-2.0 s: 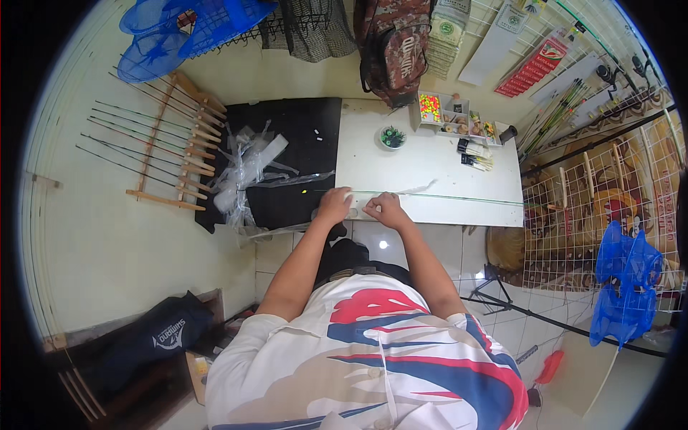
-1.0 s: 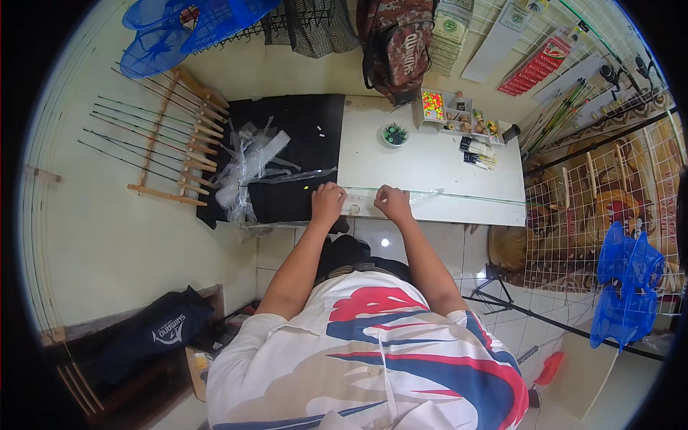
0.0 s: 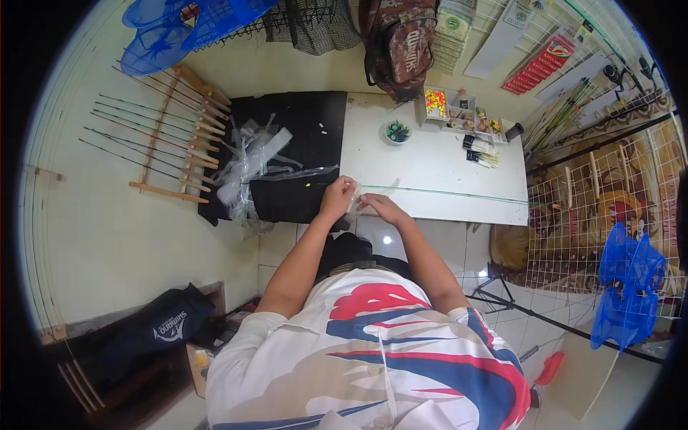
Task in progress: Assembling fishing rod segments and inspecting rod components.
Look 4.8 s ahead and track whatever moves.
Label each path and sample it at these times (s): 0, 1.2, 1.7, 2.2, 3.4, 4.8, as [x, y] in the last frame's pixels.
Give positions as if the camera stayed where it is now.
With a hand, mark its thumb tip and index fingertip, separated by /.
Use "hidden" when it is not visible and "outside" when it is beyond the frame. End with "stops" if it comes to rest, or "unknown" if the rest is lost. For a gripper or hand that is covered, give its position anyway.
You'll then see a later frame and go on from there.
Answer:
long clear plastic sleeve: [358, 201] [359, 208] [350, 191] [363, 199] [349, 200] [341, 215]
left hand: [354, 185]/[351, 186] [363, 183]/[369, 195] [319, 181]/[317, 186] [367, 198]/[362, 199] [349, 190]/[351, 192] [342, 193]/[344, 193]
right hand: [364, 197]/[360, 202] [377, 195]/[377, 202] [382, 192]/[381, 196] [372, 202]/[374, 200] [361, 188]/[363, 190] [347, 197]/[349, 198]

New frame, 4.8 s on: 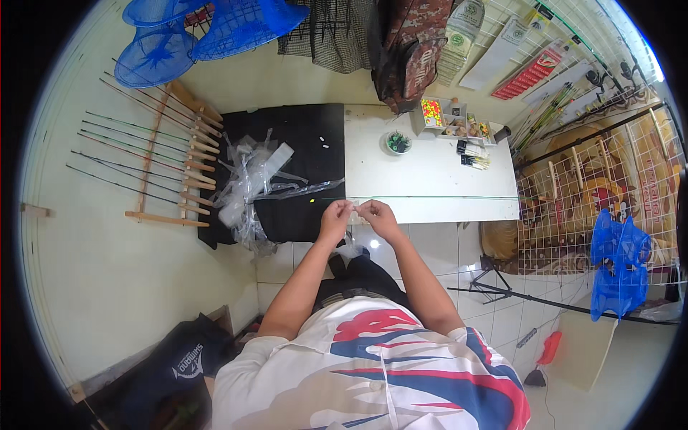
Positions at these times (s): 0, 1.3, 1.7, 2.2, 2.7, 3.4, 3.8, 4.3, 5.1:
long clear plastic sleeve: [351, 228] [350, 220] [349, 220] [336, 231] [311, 228] [296, 225] [296, 222] [294, 222] [306, 217]
left hand: [350, 206]/[351, 206] [354, 210]/[350, 201] [349, 206]/[348, 201] [334, 206]/[334, 206] [310, 206]/[311, 207] [308, 210]/[303, 207] [313, 212]/[308, 207] [328, 212]/[326, 210] [345, 212]/[343, 208]
right hand: [357, 210]/[358, 211] [360, 212]/[360, 211] [357, 214]/[357, 215] [351, 213]/[354, 212] [360, 203]/[362, 202] [352, 199]/[357, 200] [351, 202]/[357, 203] [346, 206]/[351, 206] [373, 210]/[372, 208]

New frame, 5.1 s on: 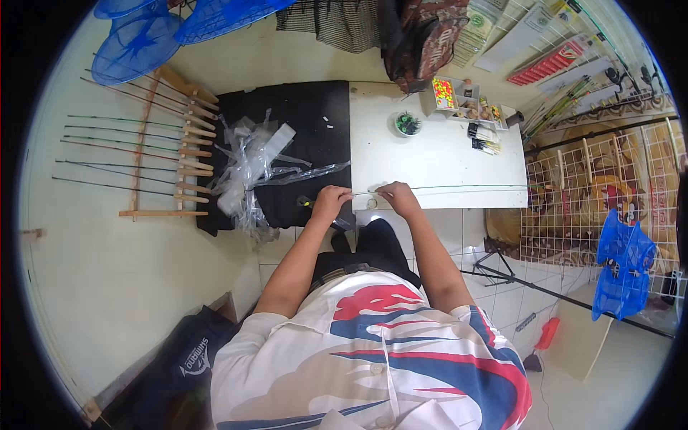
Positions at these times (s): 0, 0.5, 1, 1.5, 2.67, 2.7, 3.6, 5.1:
green fishing rod with wooden handle: [436, 186] [445, 189] [447, 187] [451, 190] [463, 185] [463, 185] [447, 186] [457, 190]
long clear plastic sleeve: [310, 202] [320, 205] [318, 208] [316, 209] [338, 202] [338, 201] [326, 196] [333, 200]
left hand: [351, 197]/[348, 192] [357, 203]/[355, 190] [361, 201]/[356, 196] [374, 200]/[370, 197] [400, 191]/[395, 189] [400, 190]/[395, 189] [417, 189]/[411, 186] [443, 200]/[439, 186]
right hand: [380, 195]/[379, 192] [388, 198]/[386, 196] [388, 197]/[385, 195] [396, 199]/[394, 187] [427, 191]/[424, 188] [429, 191]/[425, 188] [438, 192]/[438, 187] [458, 194]/[455, 190]

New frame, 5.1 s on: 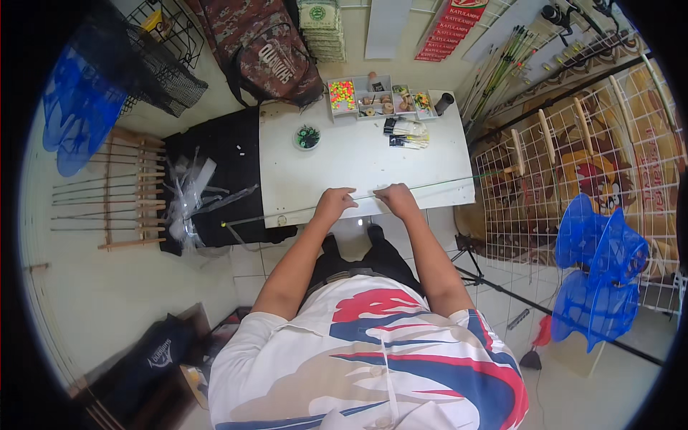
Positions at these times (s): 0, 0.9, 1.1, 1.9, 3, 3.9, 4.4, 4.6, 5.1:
green fishing rod with wooden handle: [368, 196] [374, 190] [374, 190] [388, 184] [375, 187] [359, 180] [354, 182] [352, 185] [338, 185]
long clear plastic sleeve: [243, 221] [244, 223] [246, 218] [265, 218] [253, 210] [243, 203] [245, 212] [246, 214] [240, 213]
left hand: [357, 207]/[354, 193] [361, 198]/[358, 195] [359, 196]/[356, 194] [375, 192]/[372, 188] [361, 192]/[359, 190] [351, 184]/[347, 182] [365, 185]/[362, 180] [366, 185]/[364, 182] [349, 187]/[346, 186]
right hand: [379, 198]/[377, 194] [389, 194]/[389, 181] [408, 192]/[410, 185] [427, 181]/[425, 180] [410, 183]/[412, 183] [400, 175]/[403, 177] [386, 177]/[388, 177] [380, 183]/[383, 180] [409, 180]/[412, 175]

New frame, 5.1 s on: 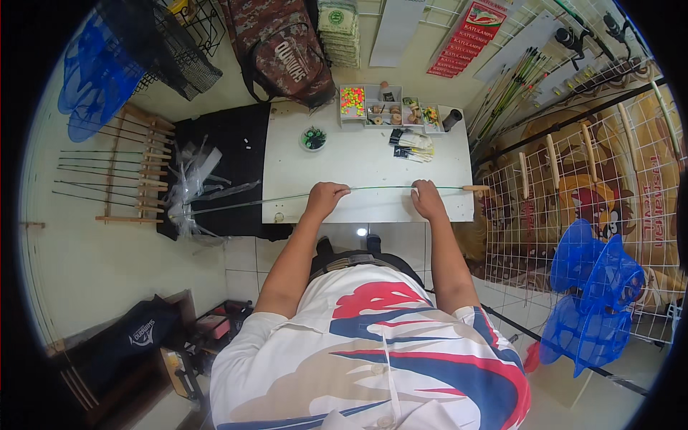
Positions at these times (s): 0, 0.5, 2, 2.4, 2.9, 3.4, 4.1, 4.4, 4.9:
green fishing rod with wooden handle: [339, 189] [342, 186] [352, 190] [350, 197] [354, 199] [361, 198] [347, 199] [347, 199] [352, 203]
long clear plastic sleeve: [239, 205] [243, 190] [254, 206] [258, 214] [267, 221] [274, 220] [265, 217] [266, 212] [273, 215]
left hand: [349, 192]/[346, 190] [344, 189]/[343, 186] [362, 195]/[359, 192] [370, 198]/[366, 194] [378, 199]/[374, 195] [383, 199]/[381, 195] [372, 197]/[371, 195] [371, 199]/[370, 197] [380, 202]/[377, 199]
right hand: [410, 192]/[413, 187] [405, 189]/[406, 187] [408, 187]/[408, 184] [402, 191]/[403, 190] [393, 192]/[393, 190] [395, 196]/[395, 192] [418, 198]/[423, 182] [428, 193]/[424, 188] [438, 197]/[431, 193]

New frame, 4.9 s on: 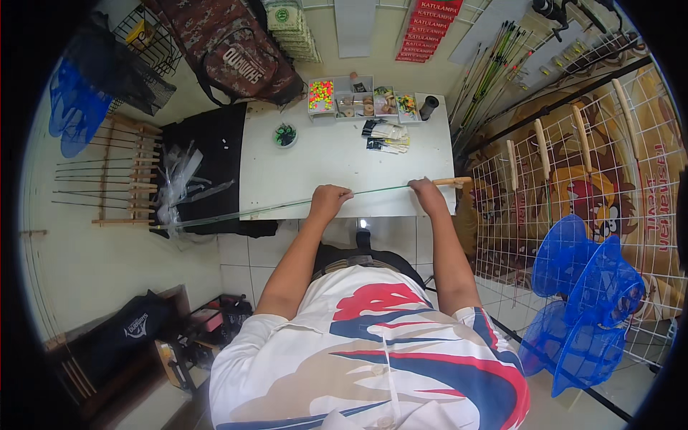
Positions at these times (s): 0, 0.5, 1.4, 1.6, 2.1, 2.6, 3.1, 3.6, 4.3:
green fishing rod with wooden handle: [325, 198] [310, 217] [292, 198] [289, 181] [269, 176] [270, 192] [279, 205] [284, 219] [351, 192]
long clear plastic sleeve: [245, 213] [266, 233] [227, 202] [229, 175] [217, 162] [222, 168] [226, 169] [223, 180] [322, 120]
left hand: [351, 196]/[348, 193] [372, 200]/[370, 198] [367, 202]/[364, 191] [374, 211]/[369, 197] [321, 194]/[319, 186] [329, 230]/[329, 221] [349, 259]/[349, 251] [377, 278]/[376, 271] [369, 256]/[365, 240]
right hand: [416, 189]/[409, 185] [390, 195]/[385, 192] [396, 198]/[393, 194] [397, 199]/[395, 193] [383, 222]/[380, 216] [372, 261]/[371, 254] [396, 267]/[391, 252] [385, 291]/[382, 282] [390, 289]/[390, 284]

